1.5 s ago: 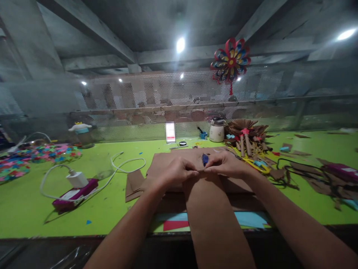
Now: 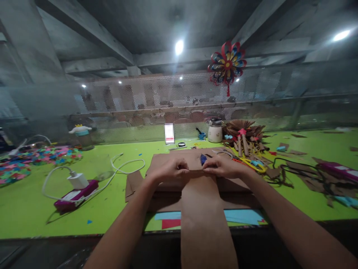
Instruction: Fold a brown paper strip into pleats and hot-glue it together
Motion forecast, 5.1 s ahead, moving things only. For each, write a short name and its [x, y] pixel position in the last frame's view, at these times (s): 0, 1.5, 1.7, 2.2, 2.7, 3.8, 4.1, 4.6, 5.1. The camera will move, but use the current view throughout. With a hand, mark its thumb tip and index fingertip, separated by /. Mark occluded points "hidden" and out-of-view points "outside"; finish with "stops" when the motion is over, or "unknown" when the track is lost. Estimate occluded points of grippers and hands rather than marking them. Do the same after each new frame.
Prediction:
brown paper strip: [204, 219] [206, 205] [195, 204] [201, 211] [203, 208] [205, 209] stops
left hand: [188, 172]/[188, 173] [197, 174]/[197, 176] [198, 176]/[200, 180] [195, 174]/[195, 176] [189, 172]/[189, 171] [196, 174]/[197, 179] [195, 175]/[197, 179] [196, 173]/[195, 178] [191, 174]/[192, 177]
right hand: [205, 172]/[205, 175] [205, 173]/[200, 170] [204, 170]/[201, 172] [197, 173]/[198, 177] [202, 170]/[197, 167] [200, 172]/[194, 169] [199, 172]/[200, 177] [198, 173]/[199, 176] [199, 171]/[201, 174]

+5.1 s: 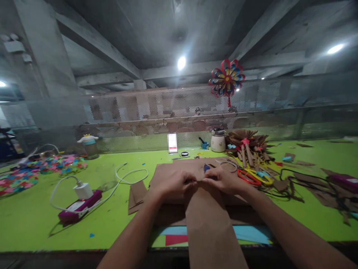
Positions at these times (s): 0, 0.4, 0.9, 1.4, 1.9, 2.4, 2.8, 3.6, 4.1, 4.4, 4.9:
brown paper strip: [210, 226] [213, 226] [209, 222] [209, 220] [221, 217] [201, 218] [209, 225] [211, 225] [212, 224] [213, 225] [223, 224]
left hand: [197, 185]/[197, 188] [198, 185]/[195, 190] [193, 180]/[190, 187] [191, 174]/[187, 181] [205, 187]/[207, 190] [192, 164]/[196, 168] [201, 183]/[203, 188] [197, 183]/[202, 182] [199, 183]/[203, 183] [200, 184]/[203, 190] [200, 180]/[202, 187]
right hand: [205, 182]/[206, 186] [204, 183]/[208, 190] [210, 177]/[210, 182] [213, 168]/[213, 175] [213, 184]/[207, 184] [208, 177]/[207, 179] [204, 183]/[207, 185] [208, 182]/[201, 180] [211, 180]/[202, 179] [209, 182]/[199, 183] [206, 179]/[199, 178]

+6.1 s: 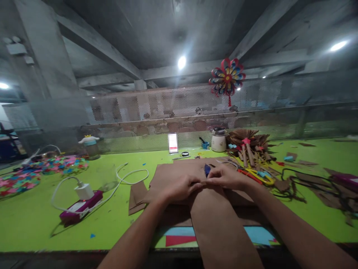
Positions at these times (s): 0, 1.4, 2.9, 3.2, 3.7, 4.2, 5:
brown paper strip: [218, 226] [211, 225] [211, 218] [209, 220] [210, 220] [208, 220] [206, 217]
left hand: [204, 185]/[207, 188] [203, 180]/[204, 180] [200, 184]/[198, 189] [197, 182]/[199, 186] [198, 183]/[197, 188] [197, 178]/[194, 185] [191, 175]/[186, 184]
right hand: [208, 182]/[211, 187] [208, 179]/[207, 182] [205, 184]/[204, 187] [207, 182]/[207, 190] [204, 184]/[206, 189] [207, 179]/[209, 185] [211, 171]/[213, 183]

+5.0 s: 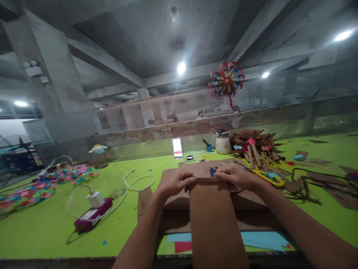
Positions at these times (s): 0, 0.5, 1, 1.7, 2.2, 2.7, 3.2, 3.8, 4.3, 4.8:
brown paper strip: [214, 222] [223, 227] [196, 221] [219, 225] [219, 227] [218, 228] [239, 230] [223, 230] stops
left hand: [196, 179]/[192, 188] [206, 191]/[208, 192] [197, 172]/[201, 173] [203, 185]/[200, 189] [205, 189]/[207, 192] [206, 189]/[208, 192] [208, 189]/[213, 194] [209, 187]/[209, 194] [209, 188]/[211, 191] [207, 188]/[208, 193]
right hand: [216, 175]/[220, 186] [218, 190]/[209, 189] [214, 186]/[213, 188] [212, 182]/[210, 181] [213, 187]/[210, 185] [217, 187]/[211, 184] [215, 185]/[208, 186] [214, 185]/[209, 184] [210, 185]/[216, 191] [212, 186]/[215, 190]

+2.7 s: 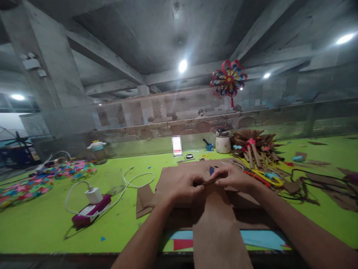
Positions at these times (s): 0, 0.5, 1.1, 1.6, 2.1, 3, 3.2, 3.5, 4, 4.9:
brown paper strip: [216, 226] [237, 229] [222, 228] [221, 229] [222, 227] [216, 229] [215, 230] [214, 231] [223, 226] [225, 224]
left hand: [206, 187]/[208, 190] [208, 187]/[212, 192] [209, 185]/[209, 192] [209, 186]/[210, 190] [207, 186]/[208, 191] [200, 192]/[200, 195] [201, 193]/[200, 195] [206, 193]/[209, 196] [204, 184]/[203, 190] [203, 182]/[196, 190]
right hand: [217, 185]/[211, 183] [215, 184]/[208, 185] [214, 184]/[209, 183] [210, 183]/[215, 189] [212, 184]/[214, 189] [212, 189]/[211, 193] [211, 190]/[218, 197] [210, 191]/[219, 198] [214, 180]/[217, 184] [215, 173]/[223, 179]

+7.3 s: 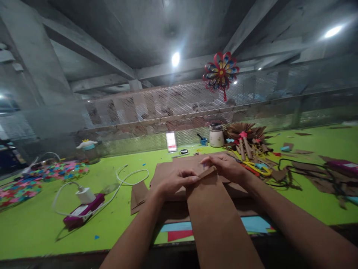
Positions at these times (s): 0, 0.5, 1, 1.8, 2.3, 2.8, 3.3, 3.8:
brown paper strip: [217, 218] [211, 224] [227, 212] [215, 220] stops
left hand: [198, 180]/[200, 183] [201, 190]/[203, 190] [195, 169]/[199, 175] [196, 178]/[197, 179] [198, 181]/[200, 184] [198, 180]/[201, 183] [196, 185]/[198, 187] [198, 184]/[196, 188]
right hand: [209, 161]/[201, 167] [212, 189]/[200, 188] [208, 172]/[204, 174] [204, 177]/[204, 178] [205, 180]/[200, 180] [206, 179]/[198, 178] [205, 180]/[194, 181] [203, 182]/[196, 180]

